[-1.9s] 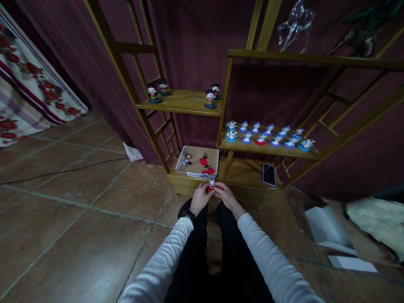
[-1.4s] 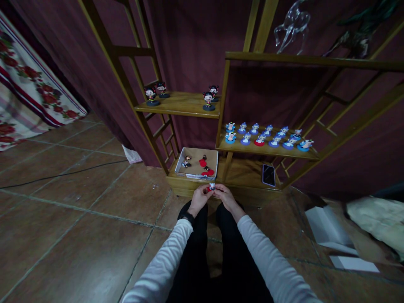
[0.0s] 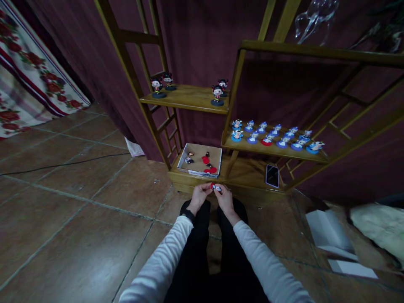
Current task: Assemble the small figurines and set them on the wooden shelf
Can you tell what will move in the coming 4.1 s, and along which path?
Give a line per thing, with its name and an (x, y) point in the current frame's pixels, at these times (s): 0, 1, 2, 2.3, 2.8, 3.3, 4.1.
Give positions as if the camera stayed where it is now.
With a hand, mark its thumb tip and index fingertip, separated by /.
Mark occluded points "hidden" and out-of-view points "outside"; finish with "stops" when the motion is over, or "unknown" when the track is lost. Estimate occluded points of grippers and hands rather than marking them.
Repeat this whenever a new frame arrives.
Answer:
white-haired figurine on red base: (215, 187) (219, 188) (218, 189) (217, 188) (213, 185) (210, 188) (201, 174)
left hand: (214, 191)/(214, 185) (214, 195)/(216, 185) (212, 194)/(216, 184) (212, 195)/(215, 185) (216, 192)/(212, 184) (215, 194)/(211, 185) (205, 176)/(202, 175)

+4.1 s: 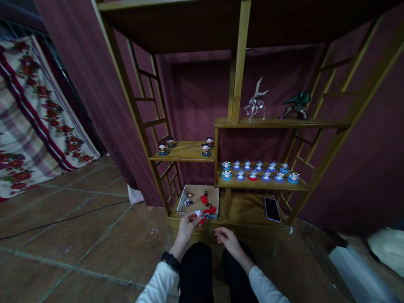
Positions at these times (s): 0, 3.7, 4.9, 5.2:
white-haired figurine on red base: (199, 216) (198, 144) stops
left hand: (203, 218)/(201, 217) (203, 148)/(201, 147) (204, 149)/(200, 147) unknown
right hand: (218, 234)/(215, 232) (231, 240)/(225, 241) stops

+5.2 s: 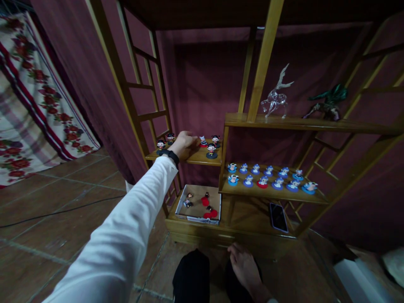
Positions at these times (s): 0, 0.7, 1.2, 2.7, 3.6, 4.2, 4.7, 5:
round red base: (213, 214) (213, 214) (213, 214) hidden (191, 199) (184, 200) (178, 201) (178, 199)
round red base: (207, 215) (207, 215) (207, 215) (207, 215) (205, 215) (200, 207) (199, 205) hidden
right hand: (235, 254)/(228, 253) (235, 255)/(228, 254) (231, 249)/(224, 246) (211, 209)/(210, 204) (206, 215)/(205, 211) (201, 208)/(201, 207) (201, 204)/(199, 205) (187, 202)/(187, 201)

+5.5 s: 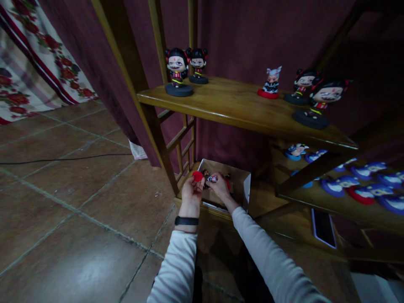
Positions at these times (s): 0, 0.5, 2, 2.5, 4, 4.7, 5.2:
small white-haired figurine: (211, 179) (237, 186) (242, 187) (239, 188) (255, 267) (260, 272) (260, 272)
round red base: (198, 177) (227, 184) (232, 187) (230, 186) (248, 266) (252, 273) (253, 271)
left hand: (195, 178)/(195, 175) (223, 183)/(225, 181) (235, 186)/(235, 187) (235, 188)/(234, 188) (246, 251)/(247, 249) (252, 264)/(250, 258) (253, 263)/(251, 256)
right hand: (207, 182)/(210, 177) (240, 189)/(239, 185) (240, 190)/(238, 184) (239, 191)/(235, 186) (260, 270)/(254, 258) (265, 276)/(256, 259) (262, 272)/(259, 263)

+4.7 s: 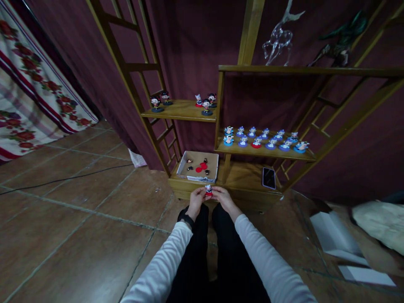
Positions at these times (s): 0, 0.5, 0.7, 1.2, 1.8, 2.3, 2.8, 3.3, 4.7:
round red base: (208, 194) (210, 195) (211, 194) (209, 194) (210, 194) (211, 193) (211, 187) (211, 193) (212, 191)

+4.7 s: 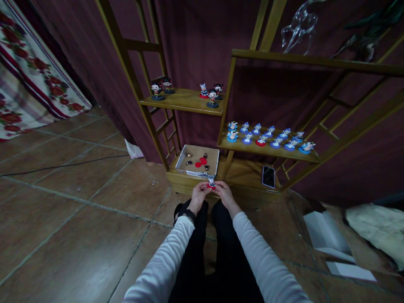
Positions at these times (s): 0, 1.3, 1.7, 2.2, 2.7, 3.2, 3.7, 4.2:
small white-haired figurine: (211, 182) (211, 187) (211, 190) (211, 191) (210, 186) (211, 183) stops
left hand: (213, 190)/(209, 184) (209, 185)/(210, 185) (210, 186)/(210, 185) (211, 186)/(211, 185) (207, 183)/(208, 184) (213, 189)/(211, 183) stops

